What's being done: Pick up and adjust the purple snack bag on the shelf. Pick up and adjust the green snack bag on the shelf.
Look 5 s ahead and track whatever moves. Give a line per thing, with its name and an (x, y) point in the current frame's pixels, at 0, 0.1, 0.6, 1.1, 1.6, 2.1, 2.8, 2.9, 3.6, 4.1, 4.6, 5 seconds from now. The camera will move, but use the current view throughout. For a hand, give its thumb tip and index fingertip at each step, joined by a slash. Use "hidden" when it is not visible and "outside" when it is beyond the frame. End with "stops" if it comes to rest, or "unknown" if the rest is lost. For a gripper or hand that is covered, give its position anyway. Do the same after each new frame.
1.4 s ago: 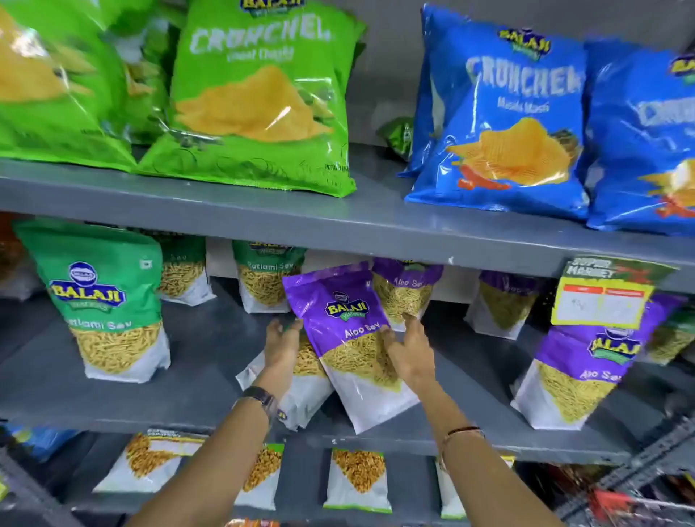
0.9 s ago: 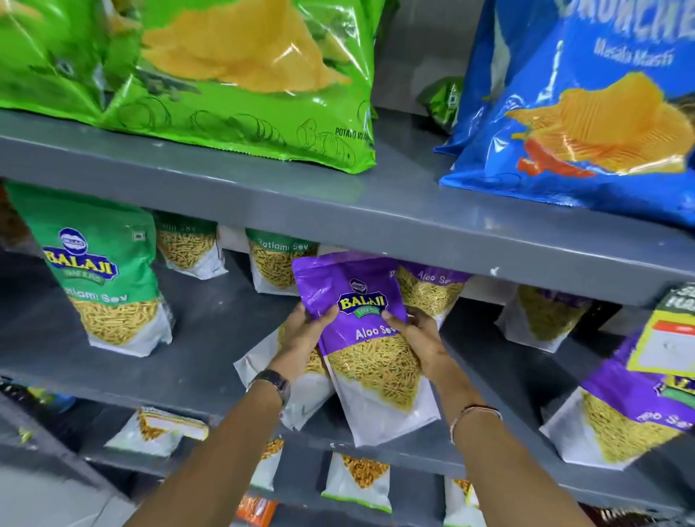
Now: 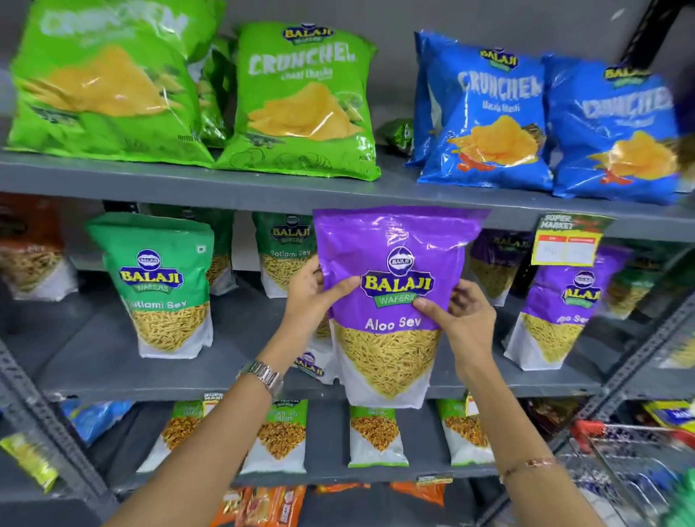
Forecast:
purple Aloo Sev snack bag: (393, 304) (398, 294) (439, 321) (450, 303) stops
green Ratlami Sev snack bag: (317, 346) (317, 346) (317, 346) (317, 346) (336, 331) (336, 328) (319, 301) (321, 304) (312, 281) (304, 285) stops
left hand: (358, 283)/(350, 260) (362, 276)/(353, 250) (430, 295)/(413, 276) (429, 300)/(420, 274) (323, 306)/(309, 313) (308, 328)/(309, 313) (282, 318)/(271, 302) (284, 320)/(273, 305) (293, 298)/(282, 292) (282, 310)/(270, 294) (300, 344)/(278, 319) (276, 349)/(261, 325)
right hand: (415, 304)/(440, 285) (422, 296)/(449, 275) (458, 311)/(478, 295) (474, 295)/(492, 284) (373, 327)/(368, 334) (363, 327)/(367, 328) (356, 300)/(370, 281) (357, 301)/(375, 282) (334, 272)/(343, 250) (341, 294)/(347, 276) (328, 336)/(325, 306) (314, 347)/(322, 318)

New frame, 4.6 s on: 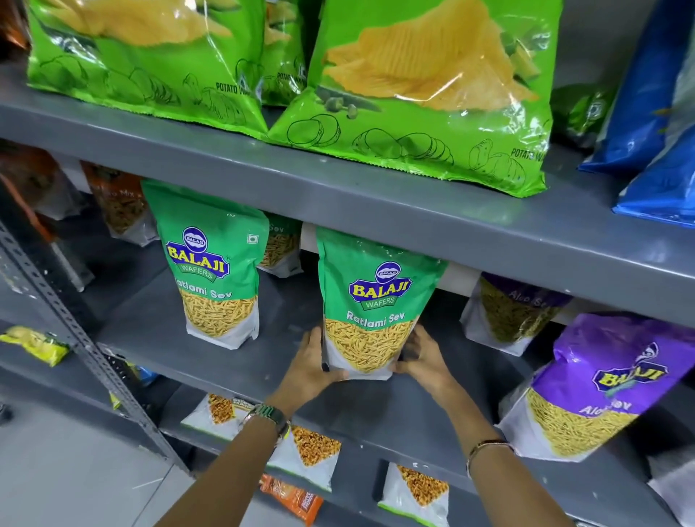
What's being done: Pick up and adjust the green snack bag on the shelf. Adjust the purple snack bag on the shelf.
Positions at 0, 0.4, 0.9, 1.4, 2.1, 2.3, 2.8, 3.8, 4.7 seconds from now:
purple Aloo Sev snack bag: (597, 389) (597, 389) (597, 389) (597, 389) (597, 389) (597, 389) (597, 389) (555, 374) (550, 374)
green Ratlami Sev snack bag: (372, 304) (365, 306) (356, 305) (360, 312) stops
green Ratlami Sev snack bag: (208, 266) (208, 266) (208, 266) (208, 266) (219, 265) (219, 264) (227, 273) (227, 273) hidden
left hand: (350, 373)/(333, 332) (321, 369)/(312, 332) (307, 369)/(294, 326) (294, 361)/(295, 325) (198, 293)/(183, 277) (193, 289)/(188, 275) (315, 385)/(318, 374) (520, 422)/(503, 386) outside/(685, 448)
right hand: (388, 374)/(394, 331) (366, 386)/(386, 346) (353, 387)/(375, 353) (353, 389)/(393, 361) (226, 300)/(246, 295) (232, 300)/(255, 295) (417, 396)/(424, 384) (557, 443)/(577, 422) outside

